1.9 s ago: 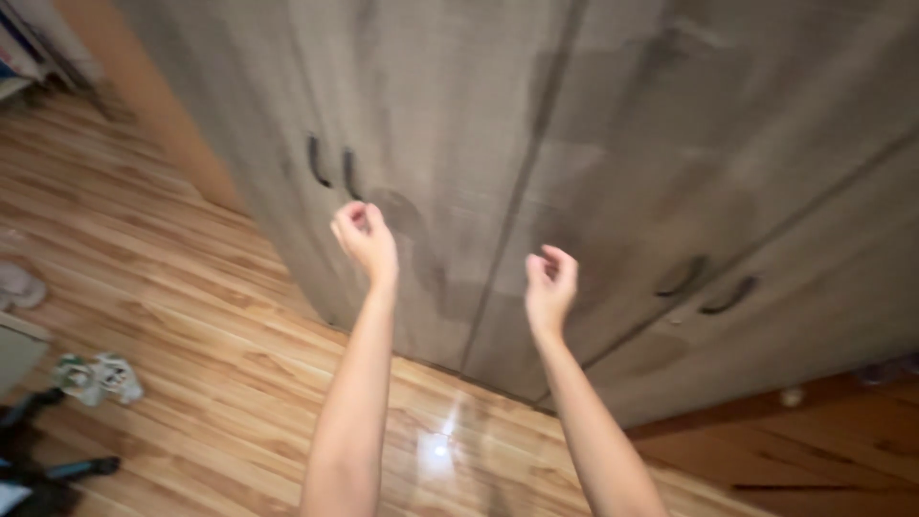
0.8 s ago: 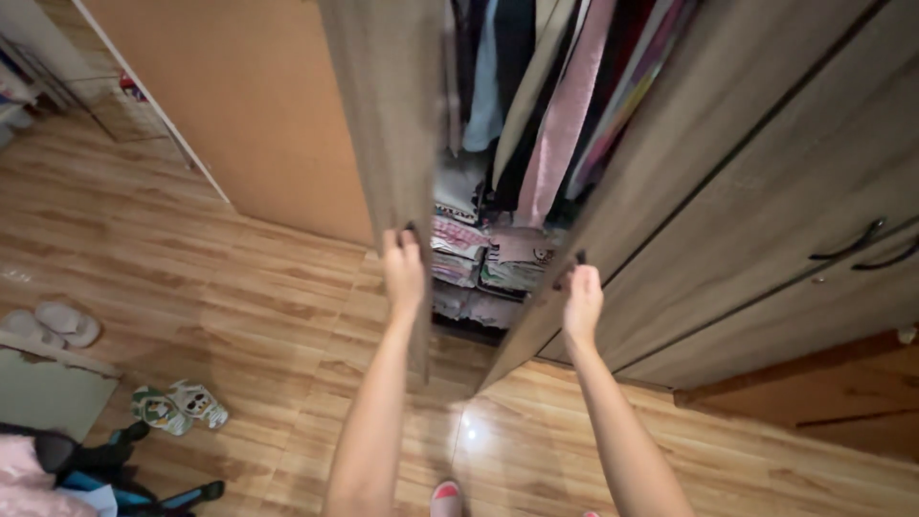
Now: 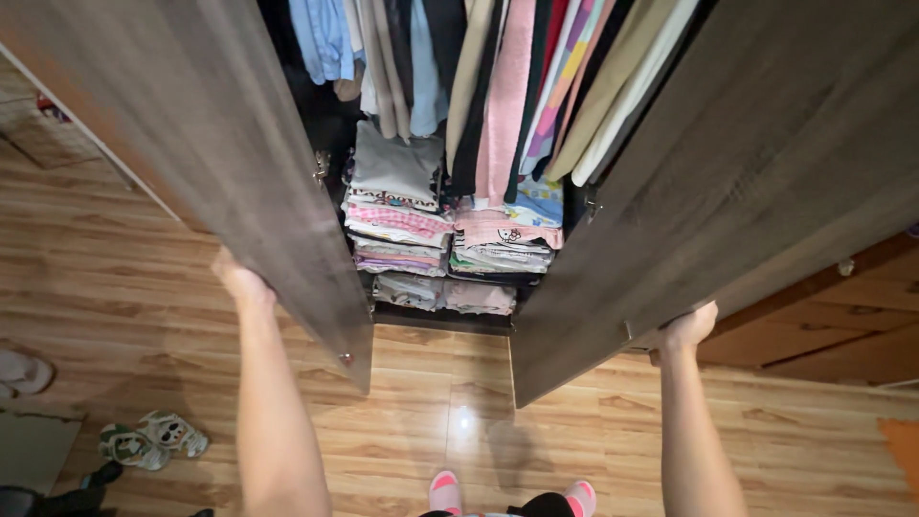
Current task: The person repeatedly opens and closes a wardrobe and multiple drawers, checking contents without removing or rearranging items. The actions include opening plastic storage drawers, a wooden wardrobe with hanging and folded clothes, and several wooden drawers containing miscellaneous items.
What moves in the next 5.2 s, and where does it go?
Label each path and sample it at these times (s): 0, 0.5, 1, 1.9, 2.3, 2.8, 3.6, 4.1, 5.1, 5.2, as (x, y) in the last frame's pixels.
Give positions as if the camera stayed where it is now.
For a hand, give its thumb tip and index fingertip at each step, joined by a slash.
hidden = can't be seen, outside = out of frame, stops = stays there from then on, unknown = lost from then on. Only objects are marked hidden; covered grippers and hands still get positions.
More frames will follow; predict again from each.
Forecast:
grey wood-grain wardrobe door: (215, 158) (199, 146) (203, 152) (191, 163) (183, 158) (184, 151) (345, 103) (340, 95) (337, 83) (343, 83)
grey wood-grain wardrobe door: (732, 194) (749, 186) (722, 179) (579, 100) (571, 84) (574, 76) (580, 83) (576, 77) (577, 82) (581, 85)
left hand: (229, 236)/(243, 225) (193, 231)/(211, 212) (198, 234)/(211, 218) (190, 259)/(211, 245) (188, 263)/(208, 251) (210, 273)/(226, 258) (404, 191)/(417, 200) (421, 166)/(426, 177) (427, 166)/(435, 179) (431, 167)/(437, 179)
right hand: (707, 285)/(694, 271) (719, 280)/(702, 265) (676, 284)/(661, 271) (488, 182)/(482, 193) (479, 162)/(474, 174) (472, 159)/(470, 172) (464, 167)/(466, 174) (460, 169)/(459, 180) (467, 174)/(463, 184) (467, 175)/(464, 186)

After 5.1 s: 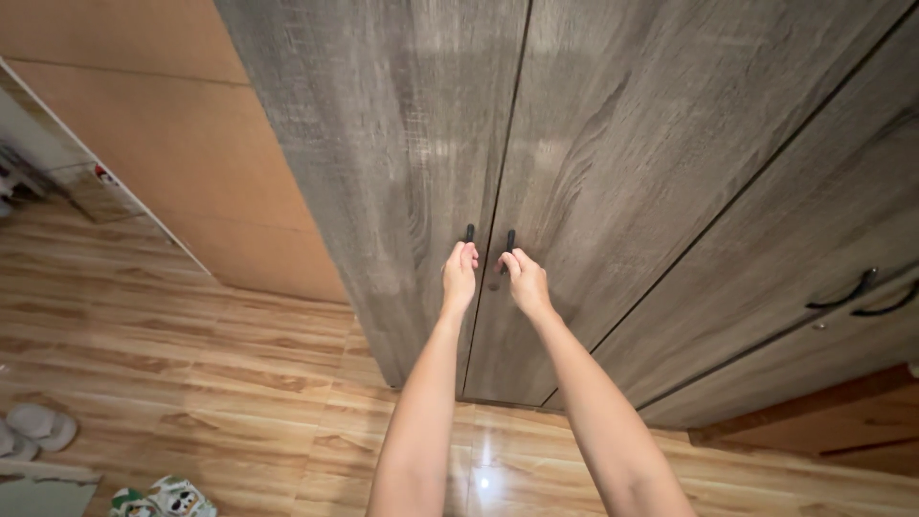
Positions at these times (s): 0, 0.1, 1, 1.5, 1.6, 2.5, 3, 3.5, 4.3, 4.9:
grey wood-grain wardrobe door: (388, 172) (394, 172) (397, 163) (390, 158) (391, 163) (362, 227) (274, 230) (275, 218) (273, 213) (278, 221)
grey wood-grain wardrobe door: (625, 180) (630, 183) (831, 287) (845, 279) (839, 278) (755, 285) (721, 302) (722, 299) (715, 271) (633, 201)
left hand: (468, 244)/(474, 256) (471, 245)/(476, 256) (480, 248)/(481, 246) (479, 247)/(479, 246) (479, 248)/(479, 246) (380, 332)/(382, 315) (256, 318)/(274, 301) (253, 317)/(273, 297) (255, 322)/(277, 302) (258, 332)/(278, 314)
right hand: (508, 255)/(503, 263) (508, 258)/(504, 266) (696, 414)/(681, 408) (772, 420)/(764, 393) (770, 418)/(758, 393) (761, 396)/(754, 373) (768, 399)/(756, 370) (759, 397)/(749, 366) (685, 379)/(672, 357) (542, 274)/(533, 282)

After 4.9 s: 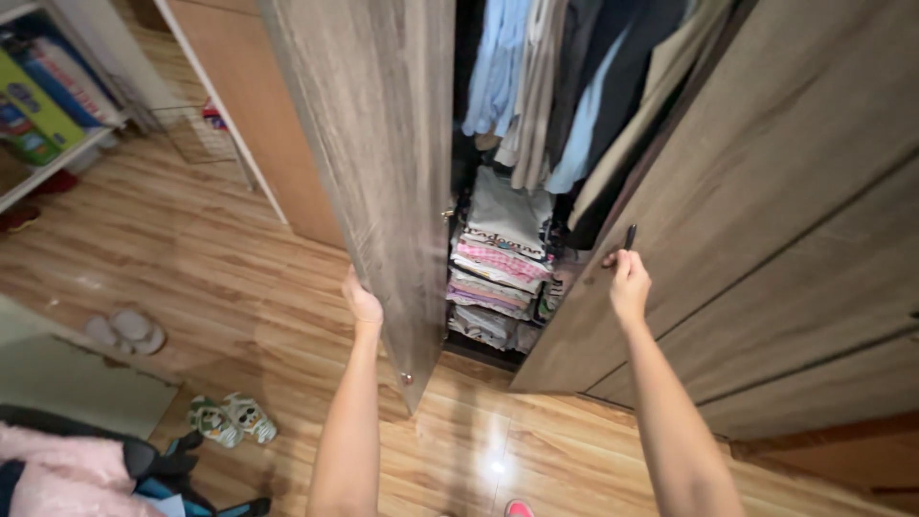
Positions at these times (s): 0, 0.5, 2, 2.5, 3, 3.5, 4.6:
grey wood-grain wardrobe door: (381, 172) (371, 178) (502, 167) (500, 159) (501, 165) (506, 193) (464, 209)
grey wood-grain wardrobe door: (732, 187) (718, 173) (735, 187) (740, 182) (737, 192) (742, 215) (804, 277)
left hand: (351, 270)/(368, 258) (342, 284)/(357, 268) (553, 247)/(547, 245) (563, 230)/(553, 226) (561, 233)/(554, 234) (544, 256)/(540, 260) (450, 276)/(457, 275)
right hand: (624, 251)/(612, 260) (614, 229)/(605, 237) (598, 239)/(595, 244) (599, 240)/(593, 247) (601, 244)/(595, 250) (618, 271)/(608, 278) (760, 363)/(753, 374)

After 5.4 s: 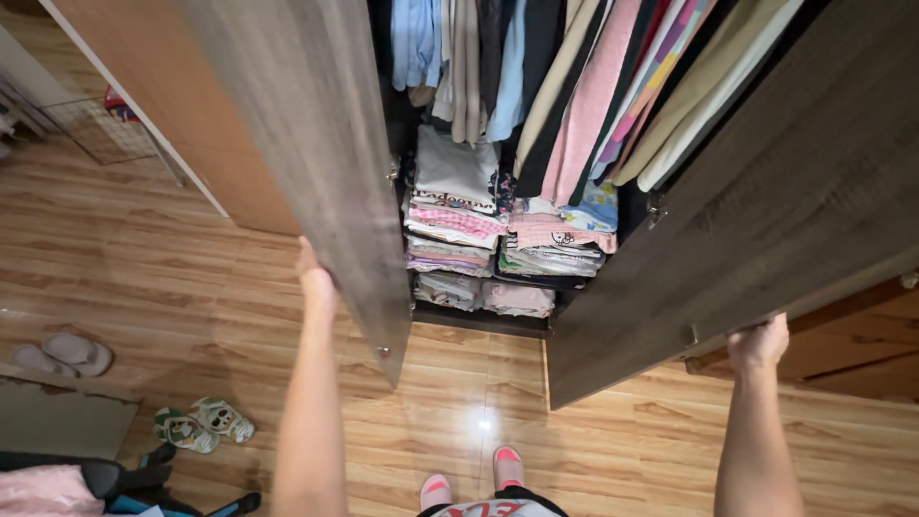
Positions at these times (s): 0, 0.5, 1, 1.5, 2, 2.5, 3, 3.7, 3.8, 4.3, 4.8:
grey wood-grain wardrobe door: (323, 165) (294, 160) (329, 137) (404, 133) (469, 104) (492, 76) (477, 59) outside stops
grey wood-grain wardrobe door: (761, 201) (768, 202) (757, 198) (740, 182) (697, 117) (671, 87) (667, 88) (668, 126) stops
grey wood-grain wardrobe door: (801, 178) (801, 178) (801, 178) (801, 178) (801, 178) (801, 178) (801, 178) (801, 178) (801, 178) (801, 178) (798, 135)
grey wood-grain wardrobe door: (826, 266) (826, 266) (826, 266) (826, 266) (826, 266) (826, 266) (826, 266) (826, 266) (826, 266) (826, 266) outside
left hand: (303, 239)/(326, 230) (291, 243)/(307, 231) (316, 260)/(335, 247) (388, 270)/(404, 283) (460, 235)/(467, 248) (486, 189)/(491, 205) (493, 188)/(497, 198) (487, 197)/(480, 192) (491, 199)/(478, 197) (790, 229)/(781, 216) (866, 201)/(853, 202)
right hand: (783, 293)/(762, 279) (792, 297)/(769, 285) (753, 300)/(737, 281) (681, 301)/(657, 304) (579, 246)/(566, 259) (539, 205)/(531, 213) (532, 197)/(527, 201) (534, 199)/(532, 195) (552, 204)/(551, 201) (902, 233)/(905, 237) (894, 209)/(875, 216)

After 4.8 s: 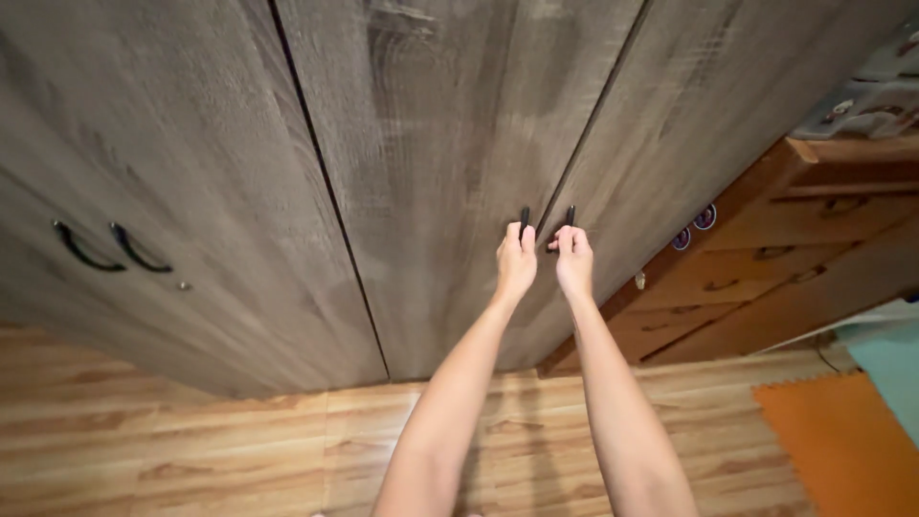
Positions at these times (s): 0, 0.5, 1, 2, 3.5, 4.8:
grey wood-grain wardrobe door: (438, 172) (447, 187) (437, 204) (317, 242) (242, 236) (203, 219)
grey wood-grain wardrobe door: (682, 151) (673, 146) (671, 167) (695, 243) (715, 248) (653, 194)
left hand: (528, 226)/(525, 226) (505, 254)/(504, 256) (474, 290)/(475, 296) (320, 348)/(335, 363) (246, 340)/(269, 334) (243, 344)/(262, 333)
right hand: (565, 228)/(557, 235) (572, 244)/(564, 255) (594, 271)/(584, 277) (708, 314)/(691, 295) (748, 293)/(740, 266) (610, 277)/(596, 273)

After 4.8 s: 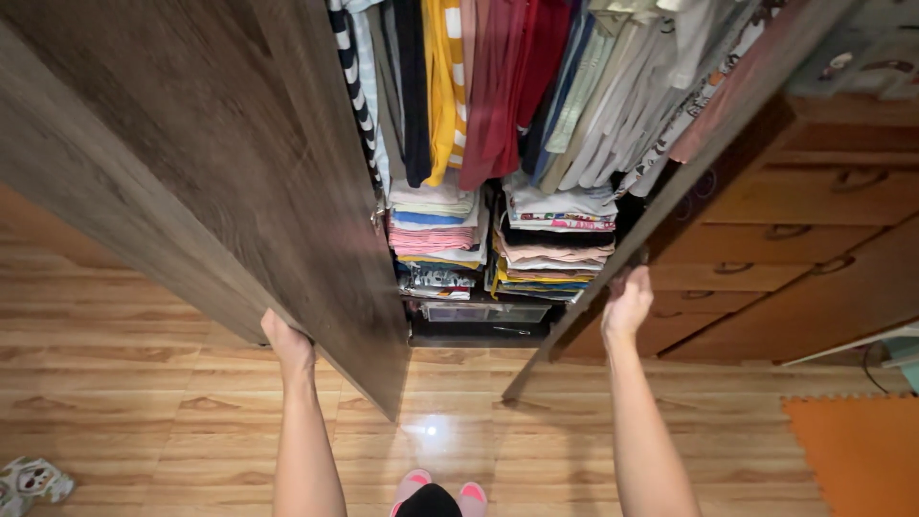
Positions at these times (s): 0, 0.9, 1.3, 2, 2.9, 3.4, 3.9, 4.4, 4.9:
grey wood-grain wardrobe door: (251, 180) (259, 183) (260, 184) (386, 177) (453, 142) (430, 132) (431, 124) (433, 130) (441, 148)
grey wood-grain wardrobe door: (689, 180) (648, 126) (637, 120) (644, 121) (670, 113) (668, 122) (669, 119) (666, 121) (673, 125)
left hand: (279, 298)/(297, 292) (284, 310)/(306, 301) (291, 316)/(310, 307) (394, 315)/(404, 328) (509, 236)/(508, 238) (517, 201)/(514, 202) (523, 187)/(519, 187) (520, 206)/(517, 209) (488, 270)/(489, 269)
right hand: (642, 270)/(628, 265) (580, 199)/(567, 214) (572, 186)/(559, 202) (565, 184)/(553, 200) (559, 186)/(549, 201) (555, 188)/(544, 202) (558, 184)/(548, 199) (558, 185)/(547, 197) (565, 193)/(559, 200)

